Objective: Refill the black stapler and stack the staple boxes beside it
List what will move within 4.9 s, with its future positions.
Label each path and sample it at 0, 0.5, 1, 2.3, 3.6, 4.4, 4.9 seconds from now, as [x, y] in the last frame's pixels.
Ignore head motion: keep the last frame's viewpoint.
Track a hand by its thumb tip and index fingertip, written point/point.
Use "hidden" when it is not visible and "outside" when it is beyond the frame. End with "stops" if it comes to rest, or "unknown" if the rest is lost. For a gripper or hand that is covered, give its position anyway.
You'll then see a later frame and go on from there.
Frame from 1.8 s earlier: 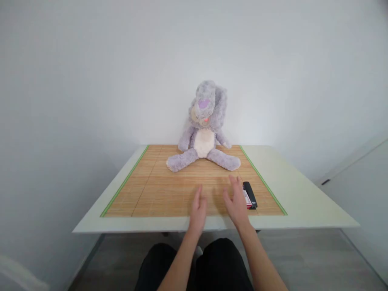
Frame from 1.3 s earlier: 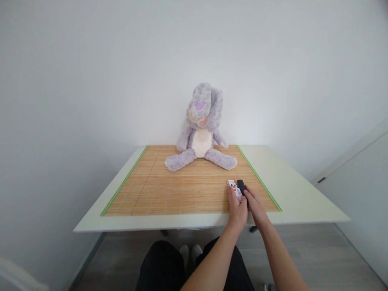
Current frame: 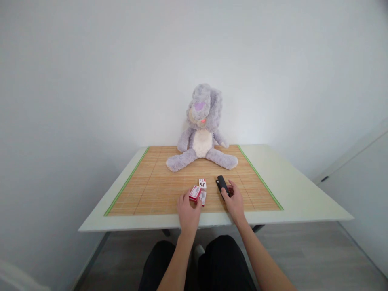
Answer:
black stapler: [222, 187] [222, 186] [223, 186] [216, 188] [207, 190] stops
red and white staple box: [195, 192] [182, 192] [181, 198] [172, 197] stops
red and white staple box: [195, 197] [186, 187] [186, 186] stops
left hand: [196, 198]/[192, 189] [183, 199]/[179, 192] [182, 201]/[179, 197] [209, 208]/[208, 198] [206, 206]/[203, 194] [203, 209]/[199, 197] [201, 209]/[200, 201]
right hand: [224, 188]/[229, 181] [224, 188]/[229, 180] [224, 189]/[229, 181] [219, 192]/[219, 187] [221, 182]/[217, 176] [242, 191]/[240, 183] [214, 204]/[211, 205]

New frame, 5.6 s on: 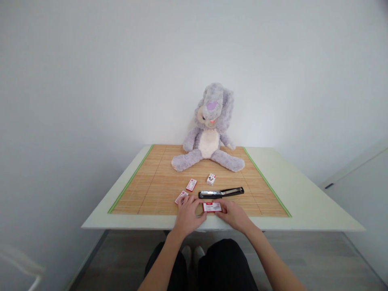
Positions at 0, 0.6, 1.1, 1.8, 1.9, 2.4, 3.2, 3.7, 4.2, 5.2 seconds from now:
black stapler: [220, 193] [220, 193] [220, 193] [220, 193] [220, 193] [220, 193] [220, 193] [223, 194] [221, 194] [206, 192]
red and white staple box: [212, 207] [209, 207] [208, 207] [204, 208] [203, 207] [212, 206] stops
right hand: [218, 213]/[215, 203] [212, 199]/[210, 194] [205, 193]/[205, 192] [206, 208]/[205, 210] [207, 209]/[206, 211] [217, 211]/[215, 204] [218, 212]/[216, 204] [244, 193]/[243, 186] [237, 189]/[234, 182] [206, 194]/[205, 187]

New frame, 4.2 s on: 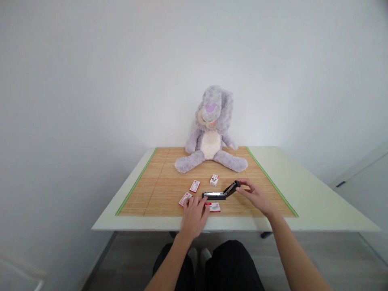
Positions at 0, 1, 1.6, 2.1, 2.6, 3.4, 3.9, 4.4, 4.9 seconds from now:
black stapler: [222, 194] [208, 193] [213, 194] [216, 193] stops
red and white staple box: [214, 207] [214, 207] [209, 208] [195, 205] [194, 202] [197, 202] [196, 198] [171, 198] [169, 199]
red and white staple box: [195, 186] [195, 186] [195, 186] [195, 186] [195, 186] [195, 186] [193, 185] [168, 186] [165, 187]
left hand: [208, 206]/[210, 198] [207, 207]/[210, 199] [211, 212]/[208, 205] [196, 208]/[192, 203] [196, 204]/[192, 197] [198, 203]/[194, 192] [198, 200]/[195, 188] [175, 198]/[169, 190] [173, 197]/[167, 191]
right hand: [240, 189]/[237, 182] [209, 194]/[207, 188] [224, 199]/[224, 194] stops

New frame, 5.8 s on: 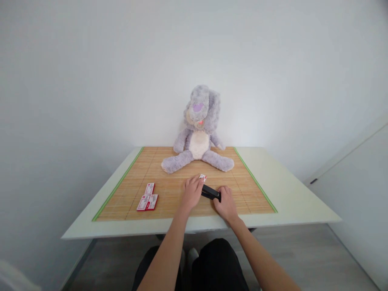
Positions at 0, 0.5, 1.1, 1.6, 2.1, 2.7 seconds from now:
black stapler: [210, 192] [210, 192] [201, 193] [180, 194] [160, 194] [158, 196]
small white staple box with dark print: [202, 178] [177, 178] [158, 186] [157, 187] [154, 187] [153, 188]
left hand: [201, 182]/[204, 179] [179, 181]/[182, 180] [158, 193]/[159, 186] [147, 191]/[148, 185] [145, 192]/[148, 188] [143, 192]/[147, 188]
right hand: [219, 199]/[218, 195] [216, 198]/[217, 196] [201, 203]/[201, 191] [181, 208]/[181, 192] [161, 209]/[161, 198] [159, 211]/[159, 202]

